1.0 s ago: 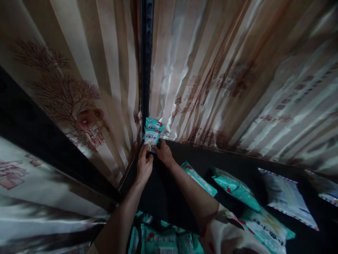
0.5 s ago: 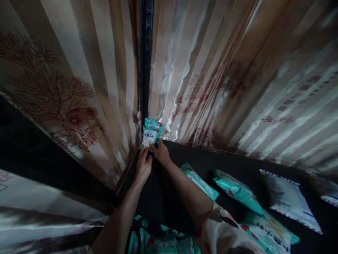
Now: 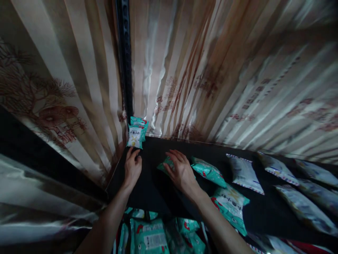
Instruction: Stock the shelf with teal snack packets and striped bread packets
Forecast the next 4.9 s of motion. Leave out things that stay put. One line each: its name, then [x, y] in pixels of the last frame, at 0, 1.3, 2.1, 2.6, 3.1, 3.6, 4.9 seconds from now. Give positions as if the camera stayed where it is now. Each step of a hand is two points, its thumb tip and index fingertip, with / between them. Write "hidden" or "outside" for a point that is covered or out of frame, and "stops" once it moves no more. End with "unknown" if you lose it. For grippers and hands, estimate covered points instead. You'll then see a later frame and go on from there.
teal snack packet: [168, 165] [141, 152] [132, 142] stops
teal snack packet: [208, 172] [208, 172] [208, 172] [208, 172] [201, 168] [200, 166] [157, 173]
left hand: [140, 157]/[142, 152] [136, 159]/[131, 149] [131, 160]/[132, 150] [134, 163]/[135, 155] [139, 175]/[143, 168] [140, 178]/[145, 172] [149, 182]/[148, 172]
right hand: [165, 164]/[165, 154] [141, 161]/[143, 153] [134, 152]/[137, 145] [181, 164]/[182, 155] [204, 172]/[201, 166] [202, 174]/[198, 161] [162, 181]/[164, 179]

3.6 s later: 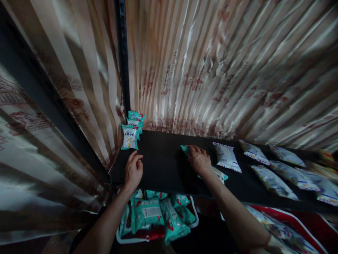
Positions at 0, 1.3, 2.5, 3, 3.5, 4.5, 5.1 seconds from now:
teal snack packet: [189, 152] [151, 156] [130, 145] [127, 142] [128, 145] stops
teal snack packet: [218, 175] [218, 175] [218, 175] [218, 175] [218, 175] [216, 182] [214, 221]
left hand: [138, 162]/[143, 157] [146, 162]/[144, 156] [127, 157]/[125, 148] [126, 158]/[125, 148] [130, 162]/[125, 151] [156, 218]/[165, 207] [191, 236]/[174, 206]
right hand: [190, 157]/[188, 148] [156, 161]/[158, 161] [132, 150]/[135, 146] [129, 148]/[133, 144] [151, 158]/[151, 152] [208, 192]/[208, 175] [237, 212]/[221, 206]

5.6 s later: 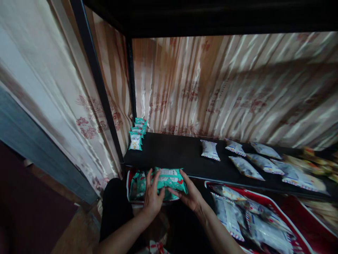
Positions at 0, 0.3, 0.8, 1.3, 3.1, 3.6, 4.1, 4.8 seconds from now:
teal snack packet: [170, 181] [158, 173] [152, 158] [143, 154] [134, 148] stops
left hand: [161, 188]/[159, 171] [152, 179]/[150, 166] [147, 166]/[148, 160] [142, 158]/[142, 159] unknown
right hand: [179, 170]/[174, 172] [175, 162]/[164, 168] [155, 159]/[152, 158] [145, 157]/[145, 157] [147, 153]/[148, 152] [150, 175]/[149, 172] [150, 189]/[146, 175] [164, 167]/[163, 165]

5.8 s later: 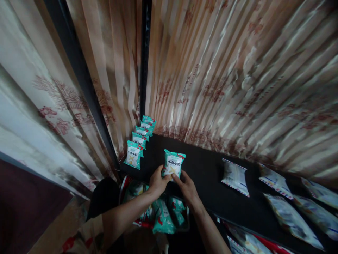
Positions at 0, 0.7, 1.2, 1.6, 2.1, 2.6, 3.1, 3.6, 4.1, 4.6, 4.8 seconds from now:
teal snack packet: [173, 164] [170, 142] [164, 134] [162, 131] [161, 132] stops
teal snack packet: hidden hidden hidden hidden hidden hidden [159, 213] [160, 222] [154, 219] [158, 203] [159, 187]
left hand: [168, 176]/[165, 165] [165, 152]/[163, 144] [159, 145]/[158, 137] [158, 141]/[157, 136] [158, 140]/[157, 136] [161, 156]/[164, 150] [148, 222]/[157, 207] [152, 240]/[159, 214] [149, 217]/[153, 204] [156, 206]/[155, 193] [157, 189]/[155, 180]
right hand: [174, 174]/[174, 170] [169, 149]/[169, 148] [162, 140]/[164, 139] [161, 137]/[164, 137] [160, 137]/[162, 138] [172, 151]/[173, 148] [169, 218]/[168, 208] [164, 221]/[164, 215] [159, 233]/[162, 210] [160, 215]/[160, 202] [160, 197]/[161, 188]

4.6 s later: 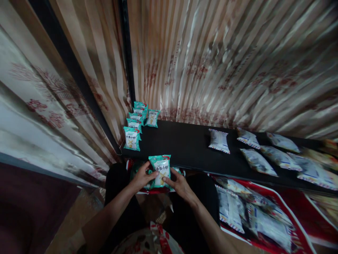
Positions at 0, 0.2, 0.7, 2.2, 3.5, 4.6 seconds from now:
teal snack packet: [161, 170] [159, 158] [155, 129] [150, 118] stops
teal snack packet: hidden hidden hidden hidden [147, 178] [151, 157]
left hand: [159, 172]/[157, 164] [158, 161]/[155, 155] [153, 136]/[150, 132] [150, 131]/[149, 125] [138, 182]/[142, 171] [149, 162]/[144, 155]
right hand: [163, 178]/[162, 170] [162, 165]/[161, 160] [157, 137]/[158, 136] [152, 126]/[154, 125] [151, 182]/[152, 178] [155, 161]/[155, 157]

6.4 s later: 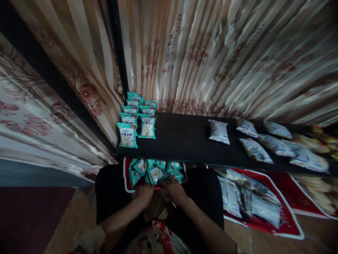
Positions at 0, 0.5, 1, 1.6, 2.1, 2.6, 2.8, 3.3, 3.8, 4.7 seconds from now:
teal snack packet: [157, 165] [157, 165] [151, 171] [152, 192] [160, 182] [157, 160] [156, 147] [148, 135] stops
red shopping basket: [155, 174] [155, 180] stops
left hand: [150, 194]/[154, 188] [148, 201]/[150, 194] [148, 170]/[147, 168] [147, 182]/[146, 184] [152, 176]/[148, 178] [152, 165]/[150, 159] [150, 153]/[148, 148] [147, 151]/[144, 139] [147, 152]/[147, 140] [148, 154]/[147, 141]
right hand: [165, 191]/[161, 186] [163, 199]/[158, 192] [159, 175]/[153, 168] [161, 196]/[153, 179] [163, 181]/[162, 172] [163, 162]/[160, 153] [159, 152]/[158, 143] [151, 139]/[152, 132] [151, 140]/[153, 131] [156, 143]/[157, 138]

